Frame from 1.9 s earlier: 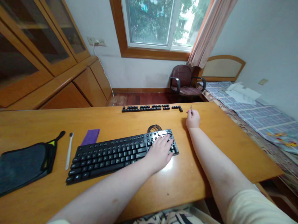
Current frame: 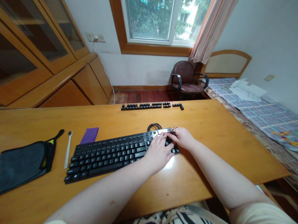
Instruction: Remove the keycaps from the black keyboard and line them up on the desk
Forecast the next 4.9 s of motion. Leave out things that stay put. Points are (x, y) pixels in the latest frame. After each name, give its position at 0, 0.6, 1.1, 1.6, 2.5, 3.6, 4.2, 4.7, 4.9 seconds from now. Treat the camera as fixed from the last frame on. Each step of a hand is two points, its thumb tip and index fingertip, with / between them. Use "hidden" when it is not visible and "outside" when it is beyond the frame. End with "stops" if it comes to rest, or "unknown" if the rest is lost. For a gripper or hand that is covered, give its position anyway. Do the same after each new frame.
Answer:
black keycap puller with wire loops: (173, 132) (173, 135) (175, 131) (174, 133) (176, 129) (180, 132) (180, 134) (179, 132) (178, 130)
left hand: (174, 155)/(175, 142) (174, 155)/(174, 142) (175, 155)/(175, 141) (174, 154)/(175, 141) (174, 154)/(176, 141) (169, 143)/(169, 133) (168, 142)/(170, 136) (168, 143)/(167, 130) (167, 142)/(168, 133)
right hand: (167, 135)/(168, 137) (168, 138)/(168, 139) (170, 132)/(172, 136) (169, 134)/(169, 136) (171, 130)/(171, 136) (174, 134)/(171, 137) (174, 137)/(169, 138) (172, 134)/(168, 137) (171, 129)/(169, 134)

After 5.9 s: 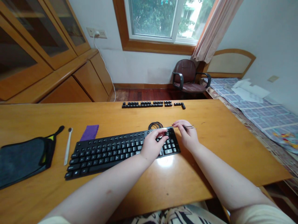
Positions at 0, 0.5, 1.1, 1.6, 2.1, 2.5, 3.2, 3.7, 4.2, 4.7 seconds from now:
black keycap puller with wire loops: (185, 127) (178, 137) (183, 121) (182, 114) (180, 107) (181, 107) (183, 106) (182, 107) (188, 105) (193, 109)
black keycap: (163, 135) (167, 134) (182, 120) (180, 114) (179, 107) hidden hidden hidden (180, 106) (180, 106)
left hand: (166, 137)/(166, 131) (166, 137)/(166, 136) (167, 138)/(167, 133) (166, 138)/(168, 134) (165, 138)/(168, 134) (165, 138)/(168, 134) (165, 138)/(169, 135) (165, 138)/(169, 135) (165, 138)/(168, 135) (170, 145)/(172, 139)
right hand: (178, 125)/(174, 128) (170, 138)/(168, 132) (181, 123)/(182, 121) (181, 115)/(183, 114) (180, 108)/(181, 106) (180, 108)/(180, 106) (182, 107)/(182, 107) (182, 108)/(181, 107) (187, 105)/(189, 102) (192, 107)/(188, 108)

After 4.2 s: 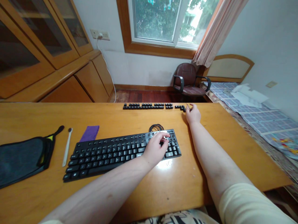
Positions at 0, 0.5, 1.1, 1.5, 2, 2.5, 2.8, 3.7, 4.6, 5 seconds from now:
black keycap puller with wire loops: (189, 108) (194, 112) (175, 127) (171, 128) (172, 133) stops
left hand: (166, 141)/(170, 137) (171, 148)/(173, 142) (176, 160)/(175, 141) stops
right hand: (188, 108)/(190, 105) (193, 110)/(189, 111) (169, 129)/(171, 132) (166, 131)/(168, 135) (167, 136)/(167, 138) (168, 135)/(167, 138) (169, 133)/(169, 138) (171, 133)/(170, 137) (172, 130)/(170, 134) (168, 133)/(168, 137)

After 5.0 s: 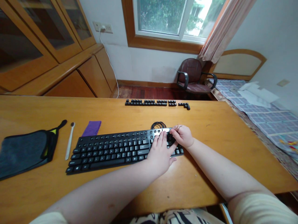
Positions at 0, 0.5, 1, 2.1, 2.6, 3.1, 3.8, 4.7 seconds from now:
black keycap puller with wire loops: (176, 130) (175, 133) (176, 132) (187, 124) stops
left hand: (177, 159)/(178, 140) (176, 159)/(177, 140) (177, 159)/(177, 141) (175, 150)/(175, 141) (173, 143)/(174, 142) stops
right hand: (171, 131)/(170, 135) (167, 137)/(168, 137) (169, 131)/(173, 137) (179, 120)/(179, 130) stops

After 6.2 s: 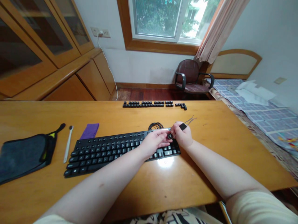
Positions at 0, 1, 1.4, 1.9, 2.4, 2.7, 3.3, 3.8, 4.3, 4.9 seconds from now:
black keycap puller with wire loops: (183, 126) (176, 134) (171, 134) (180, 117) (182, 108) (182, 108) (183, 107) (183, 107) (183, 107) (187, 105)
black keycap: (167, 136) (166, 131) (165, 129) (175, 116) (177, 108) stops
left hand: (167, 134)/(169, 132) (163, 132)/(162, 127) (163, 131)/(161, 126) (165, 133)/(165, 130) stops
right hand: (174, 124)/(173, 133) (168, 134)/(164, 128) (166, 131)/(163, 127) (176, 116)/(176, 114) (178, 109)/(179, 108) (179, 108)/(179, 107) (181, 107)/(181, 105) (182, 108)/(181, 107) (181, 107)/(181, 106) (185, 105)/(185, 104)

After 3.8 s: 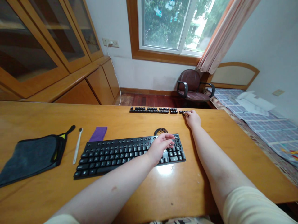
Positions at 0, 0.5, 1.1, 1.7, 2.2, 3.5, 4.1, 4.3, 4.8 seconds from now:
black keycap puller with wire loops: (187, 114) (187, 115) (191, 113) (192, 132) (180, 136) (173, 142) (174, 141) (179, 136) (183, 136)
left hand: (173, 140)/(173, 138) (173, 140)/(173, 138) (173, 141)/(173, 138) (173, 149)/(170, 138) (173, 150)/(164, 134) (173, 150)/(165, 134) (173, 150)/(165, 134) (174, 150)/(165, 134) (172, 145)/(173, 138)
right hand: (186, 115)/(185, 114) (185, 115)/(185, 113) (189, 113)/(189, 112) (198, 127)/(187, 131) (174, 136)/(175, 138) (167, 144)/(169, 146) (169, 142)/(169, 145) (173, 136)/(173, 140) (176, 137)/(174, 140)

